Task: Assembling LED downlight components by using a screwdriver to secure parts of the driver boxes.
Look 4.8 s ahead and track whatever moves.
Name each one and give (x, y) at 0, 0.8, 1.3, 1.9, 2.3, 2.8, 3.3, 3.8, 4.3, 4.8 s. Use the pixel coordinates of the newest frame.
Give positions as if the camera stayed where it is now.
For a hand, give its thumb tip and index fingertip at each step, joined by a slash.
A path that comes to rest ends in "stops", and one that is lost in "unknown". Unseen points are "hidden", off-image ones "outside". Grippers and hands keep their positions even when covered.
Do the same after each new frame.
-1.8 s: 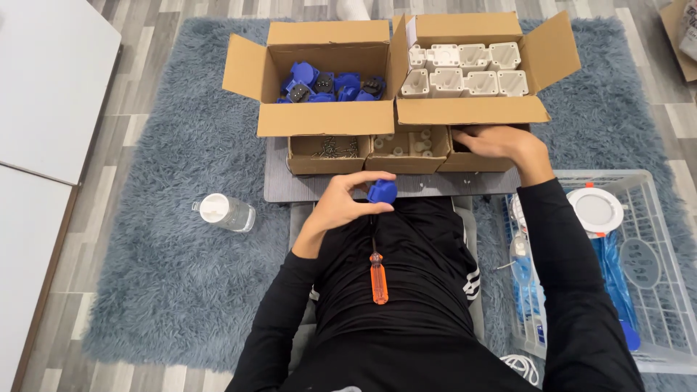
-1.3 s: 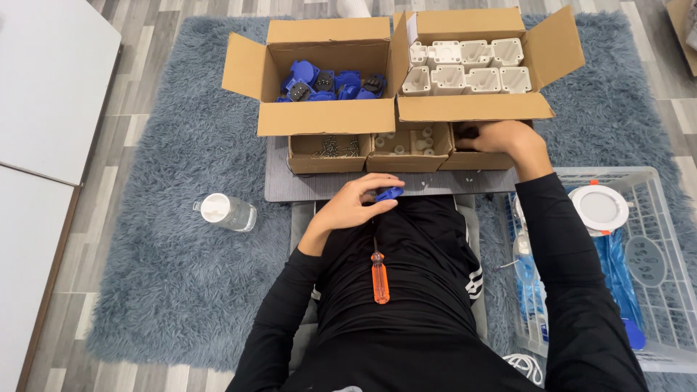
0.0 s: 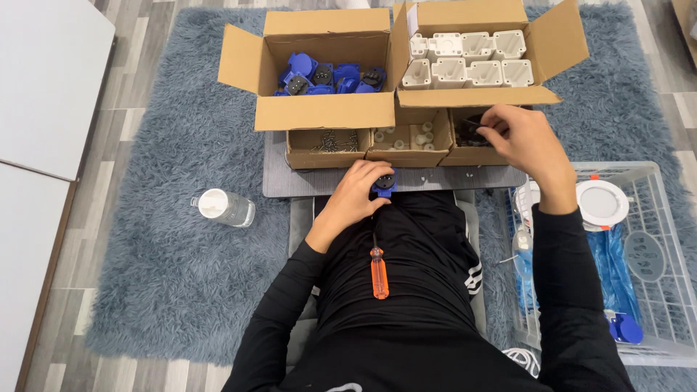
black rubber gasket: (477, 126) (465, 129) (453, 135) (410, 164) (406, 170) (400, 178) (398, 181) (386, 178) stops
left hand: (387, 205)/(394, 173) (384, 200)/(391, 171) (389, 202)/(391, 171) (398, 181)/(393, 156) (387, 171)/(392, 162) (396, 181)/(400, 174) (387, 182)/(389, 181) (379, 181)/(380, 183) stops
right hand: (486, 133)/(484, 123) (476, 135)/(478, 129) (469, 140)/(470, 127) (430, 168)/(427, 156) (419, 166)/(420, 149) (406, 181)/(405, 176) (408, 182)/(407, 181) (399, 180)/(399, 179) (396, 178)/(394, 177) (395, 179)/(393, 179)

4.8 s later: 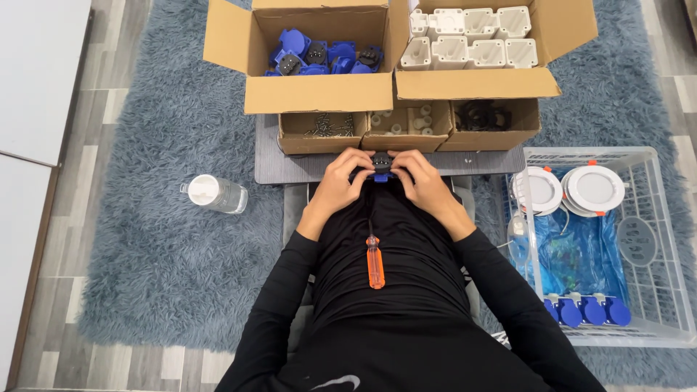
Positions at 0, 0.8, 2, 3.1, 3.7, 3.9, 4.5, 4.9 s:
blue socket cover with black terminal block: (381, 167) (382, 167) (380, 166) (380, 165) (381, 166) (384, 171) (386, 180) (380, 176)
black rubber gasket: (381, 167) (382, 168) (380, 168) (381, 167) (381, 169) (384, 172) (388, 181) (379, 177)
left hand: (372, 168)/(374, 169) (373, 174)/(371, 174) (385, 184)/(368, 160) (386, 185)/(370, 152) (386, 188)/(372, 154) (387, 191)/(376, 158) (392, 199)/(384, 160) (388, 195)/(378, 158)
right hand: (393, 167)/(391, 166) (394, 171)/(392, 170) (391, 175)/(389, 170) (391, 174)/(391, 170) (393, 176)/(391, 173) (403, 163)/(399, 158) (399, 159)/(396, 150) (423, 50)/(427, 40)

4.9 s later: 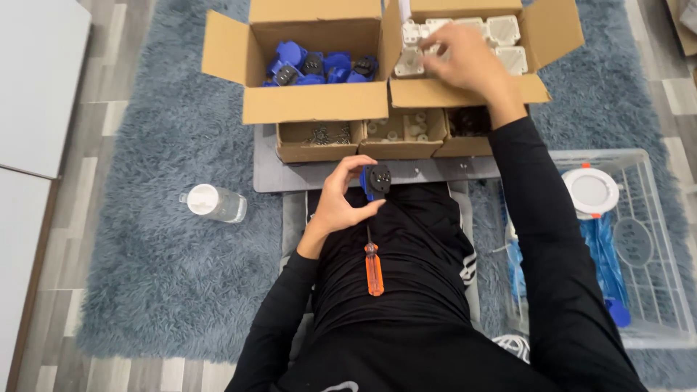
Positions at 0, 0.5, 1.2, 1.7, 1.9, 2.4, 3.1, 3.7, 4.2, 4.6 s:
blue socket cover with black terminal block: (375, 181) (366, 179) (350, 176) (373, 191) (374, 191) (377, 191) (368, 199) (352, 188) (345, 188) (339, 184)
white plastic housing: (409, 62) (413, 58) (397, 178) (379, 197) (381, 194) (383, 193) (379, 196) (359, 174) (350, 172) (351, 174)
left hand: (383, 199)/(372, 163) (377, 199)/(366, 161) (365, 199)/(344, 149) (385, 215)/(372, 175) (383, 213)/(374, 176) (385, 213)/(378, 173) (376, 196)/(372, 161) (365, 186)/(352, 153) (354, 181)/(351, 155) (339, 174)/(347, 158)
right hand: (414, 59)/(418, 50) (412, 64)/(419, 61) (394, 202)/(400, 151) (373, 221)/(376, 167) (376, 221)/(379, 169) (376, 218)/(379, 169) (366, 217)/(370, 177) (391, 135)/(395, 141) (363, 131)/(388, 141) (391, 139)/(389, 128)

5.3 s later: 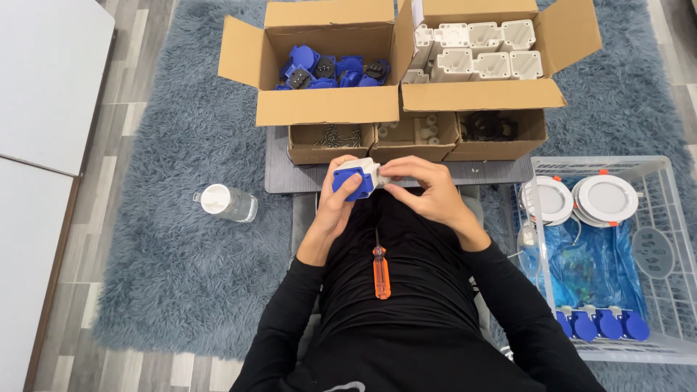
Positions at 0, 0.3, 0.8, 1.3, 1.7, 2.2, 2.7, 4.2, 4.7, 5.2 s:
blue socket cover with black terminal block: (352, 183) (356, 187) (363, 194) (377, 204) (345, 179) (364, 178) (368, 173) (379, 172) stops
white plastic housing: (363, 172) (364, 174) (367, 177) (370, 183) (356, 170) (365, 181) (370, 181) (377, 182) stops
small white cable grommet: (382, 179) (385, 180) (389, 183) (392, 179) (370, 167) (382, 169) (387, 167) hidden hidden hidden
orange-handled screwdriver: (381, 270) (381, 270) (381, 270) (381, 270) (381, 270) (383, 263) (430, 201) (397, 130) (447, 112) (461, 107)
left hand: (358, 175)/(354, 161) (364, 180)/(354, 161) (377, 193)/(363, 165) (398, 209)/(365, 169) (350, 168)/(347, 155) (382, 193)/(365, 160) (384, 189)/(367, 158) (389, 190)/(371, 155) (357, 147)/(341, 128) (345, 134)/(348, 128)
right hand: (383, 185)/(381, 174) (387, 185)/(384, 177) (389, 189)/(391, 178) (392, 172)/(386, 171) (379, 231)/(366, 229) (387, 257)/(377, 250) (414, 213)/(410, 192) (386, 137)/(403, 119) (444, 108)/(476, 88) (459, 102)/(491, 88)

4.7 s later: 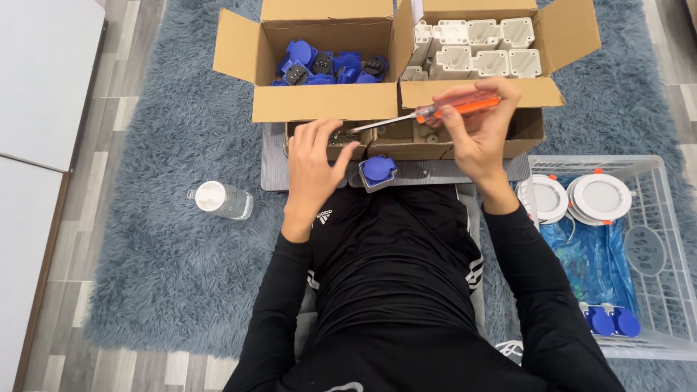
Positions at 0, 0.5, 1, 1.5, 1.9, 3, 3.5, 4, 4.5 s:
orange-handled screwdriver: (450, 108) (464, 103) (490, 100) (492, 103) (495, 105) (468, 82) (460, 79) (437, 88) (412, 98)
small metal screw: (347, 132) (346, 126) (338, 123) (341, 128) (341, 133) (390, 157) (388, 154) (385, 158) (384, 161)
left hand: (356, 143)/(340, 123) (344, 130)/(348, 123) (339, 127)/(332, 129) (342, 134)/(332, 132) (344, 140)/(332, 137) (391, 181)/(379, 159) (387, 185)/(378, 162) (380, 185)/(379, 162) (391, 191)/(383, 155)
right hand: (446, 105)/(479, 84) (461, 98)/(494, 85) (494, 92)/(526, 84) (498, 95)/(530, 86) (496, 102)/(533, 84) (460, 81)/(490, 35) (452, 77)/(480, 32) (428, 90)/(450, 45) (416, 105)/(412, 56)

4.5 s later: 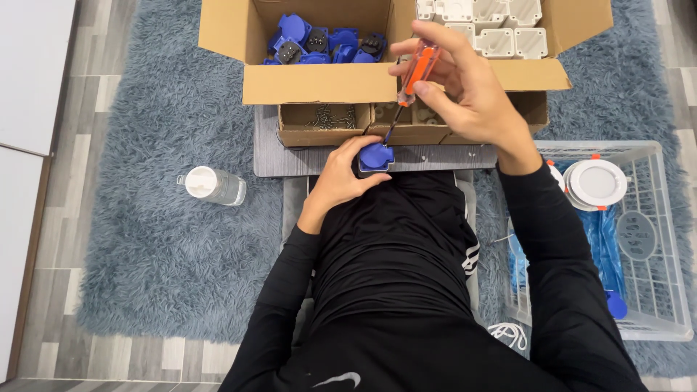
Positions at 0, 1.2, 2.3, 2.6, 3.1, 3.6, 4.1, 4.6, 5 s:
orange-handled screwdriver: (416, 77) (406, 77) (395, 82) (396, 80) (396, 81) (401, 80) (404, 84) (404, 81) (399, 85)
right hand: (419, 85)/(416, 31) (381, 89)/(392, 37) (387, 92)/(377, 44) (389, 94)/(381, 41) (380, 94)/(375, 44) (378, 92)/(381, 45) (405, 96)/(380, 46) (373, 93)/(390, 36) (394, 97)/(377, 48)

